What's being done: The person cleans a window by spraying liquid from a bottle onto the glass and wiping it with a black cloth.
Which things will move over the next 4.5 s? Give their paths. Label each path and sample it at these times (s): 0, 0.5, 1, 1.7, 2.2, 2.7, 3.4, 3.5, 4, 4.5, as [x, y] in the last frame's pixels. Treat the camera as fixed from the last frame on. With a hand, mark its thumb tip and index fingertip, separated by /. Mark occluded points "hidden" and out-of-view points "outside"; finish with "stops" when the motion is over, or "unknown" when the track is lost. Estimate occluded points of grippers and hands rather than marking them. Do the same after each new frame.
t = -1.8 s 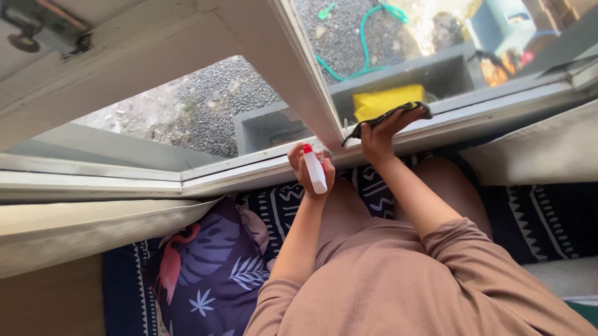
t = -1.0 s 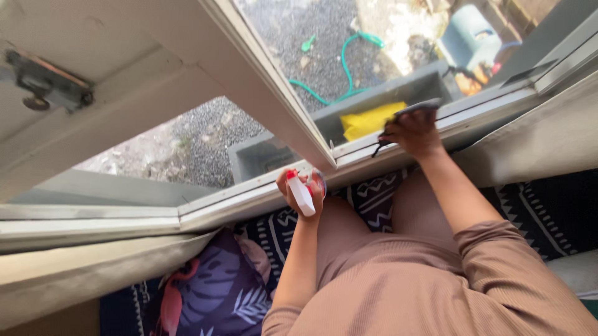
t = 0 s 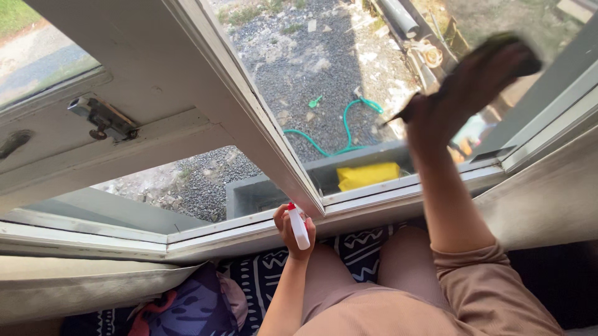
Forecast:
spray bottle with white and red trigger: [298, 227] [303, 228] [338, 268] [332, 248] [326, 232] [318, 230] [294, 238] [294, 239] [289, 239] [287, 218]
black cloth with yellow lining: [477, 70] [361, 214] [376, 234] [365, 235] [426, 100] [433, 83] [338, 65] [344, 87] [383, 141] [363, 101]
left hand: [307, 217]/[300, 215] [311, 221]/[307, 220] [337, 249]/[330, 236] [350, 246]/[340, 231] [342, 225]/[331, 214] [334, 226]/[324, 213] [308, 230]/[299, 224] [309, 231]/[299, 224] [303, 231]/[293, 225] [301, 206]/[290, 206]
right hand: [421, 102]/[481, 55] [366, 208]/[357, 190] [415, 212]/[361, 206] [379, 228]/[371, 210] [442, 87]/[463, 85] [428, 102]/[440, 73] [304, 103]/[301, 74] [310, 119]/[309, 95] [365, 161]/[363, 152] [332, 123]/[340, 113]

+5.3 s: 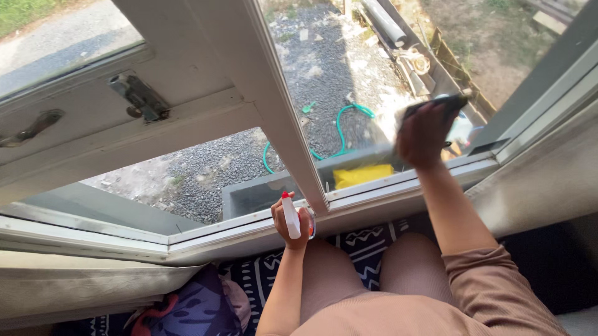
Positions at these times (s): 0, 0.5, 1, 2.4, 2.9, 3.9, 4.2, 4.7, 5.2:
spray bottle with white and red trigger: [293, 217] [296, 216] [298, 217] [297, 218] [297, 215] [302, 211] stops
black cloth with yellow lining: [435, 109] [415, 92] [435, 26] [512, 113] [471, 147] [451, 134] [465, 133] [400, 159] [484, 143]
left hand: [302, 207]/[293, 204] [307, 204]/[296, 203] [308, 206]/[298, 202] [305, 207]/[290, 195] [304, 204]/[293, 196] [311, 200]/[302, 198] [312, 201]/[302, 199] [314, 199]/[302, 193] [315, 198]/[304, 195]
right hand: [406, 118]/[419, 107] [382, 119]/[388, 108] [389, 76]/[392, 47] [501, 118]/[544, 99] [493, 138]/[511, 139] [430, 147]/[457, 131] [473, 134]/[503, 130] [394, 162]/[426, 152] [502, 139]/[523, 136]

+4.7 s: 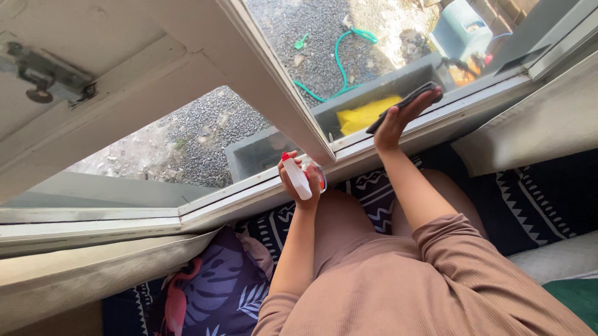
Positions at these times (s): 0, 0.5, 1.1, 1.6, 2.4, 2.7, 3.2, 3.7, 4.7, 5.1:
spray bottle with white and red trigger: [298, 177] [300, 176] [301, 171] [304, 171] [306, 173] [304, 174] [303, 171] [305, 172] [311, 170] [316, 171]
black cloth with yellow lining: [405, 105] [505, 71] [433, 102] [366, 128] [361, 134] [378, 132] [396, 48] [473, 2] outside outside
left hand: [310, 163]/[296, 159] [312, 162]/[298, 160] [310, 159]/[300, 158] [314, 160]/[303, 159] [315, 163]/[304, 160] [314, 164]/[303, 162] [311, 161]/[303, 160] [315, 161]/[305, 161] [320, 163]/[308, 157] [324, 164]/[313, 159]
right hand: [397, 109]/[435, 92] [528, 64]/[555, 56] [454, 94]/[476, 89] [352, 133]/[382, 120] [342, 145]/[340, 142] [365, 140]/[357, 138] [382, 61]/[408, 20] [461, 12]/outside outside outside

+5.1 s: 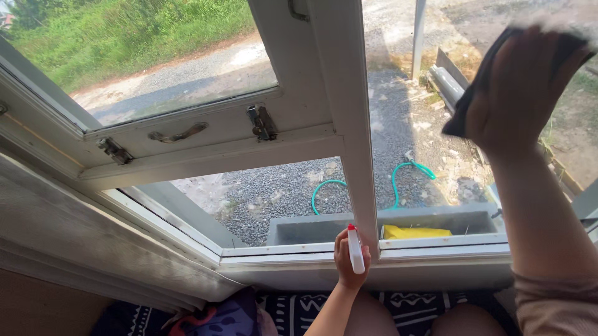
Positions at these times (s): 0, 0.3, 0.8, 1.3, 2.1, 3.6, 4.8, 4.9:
black cloth with yellow lining: [509, 75] [440, 119] outside [461, 119] outside [531, 176] [440, 203] [461, 197]
right hand: [475, 96]/[502, 50] [410, 139]/[409, 111] [592, 115]/outside [426, 135]/[432, 106] outside [523, 183]/[566, 163] [416, 209]/[414, 192] [435, 200]/[441, 182]

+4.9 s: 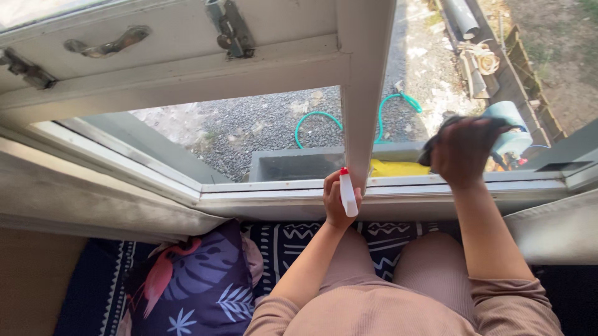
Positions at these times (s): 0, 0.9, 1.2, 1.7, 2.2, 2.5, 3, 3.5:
spray bottle with white and red trigger: [348, 193] [338, 197] [337, 199] stops
black cloth with yellow lining: [464, 135] [393, 148] [451, 169] [381, 171] [459, 175] [538, 164] [537, 178] [443, 185]
left hand: [358, 188]/[349, 178] [350, 190]/[341, 187] [349, 192]/[338, 185] [348, 193]/[337, 185] [349, 194]/[337, 181] [350, 196]/[340, 185] stops
right hand: [436, 139]/[446, 119] [380, 158]/[400, 146] [428, 166]/[448, 156] [359, 176]/[360, 165] [433, 180]/[442, 170] [523, 169]/[569, 160] [556, 174]/[584, 175] [451, 181]/[482, 183]

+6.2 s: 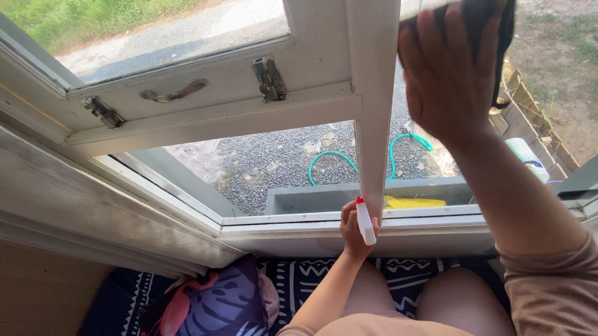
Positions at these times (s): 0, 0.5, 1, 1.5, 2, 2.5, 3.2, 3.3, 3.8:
spray bottle with white and red trigger: [365, 222] [363, 220] [361, 224] [359, 226] [356, 228] [354, 229] [358, 224] [362, 223] [316, 247]
black cloth with yellow lining: [460, 47] [483, 41] [515, 101] outside [521, 148] outside outside outside [528, 147]
left hand: [374, 217]/[365, 208] [372, 217]/[363, 206] [372, 218]/[364, 209] [370, 219]/[361, 216] [367, 221]/[357, 212] [365, 222]/[355, 215] [368, 216]/[359, 212] [370, 215]/[362, 212] [321, 236]/[305, 226]
right hand: [414, 75]/[411, 42] [432, 85]/[439, 57] [500, 105]/[532, 80] [584, 132]/outside [491, 152]/[494, 137] outside outside [596, 112]/outside [503, 150]/[513, 140]

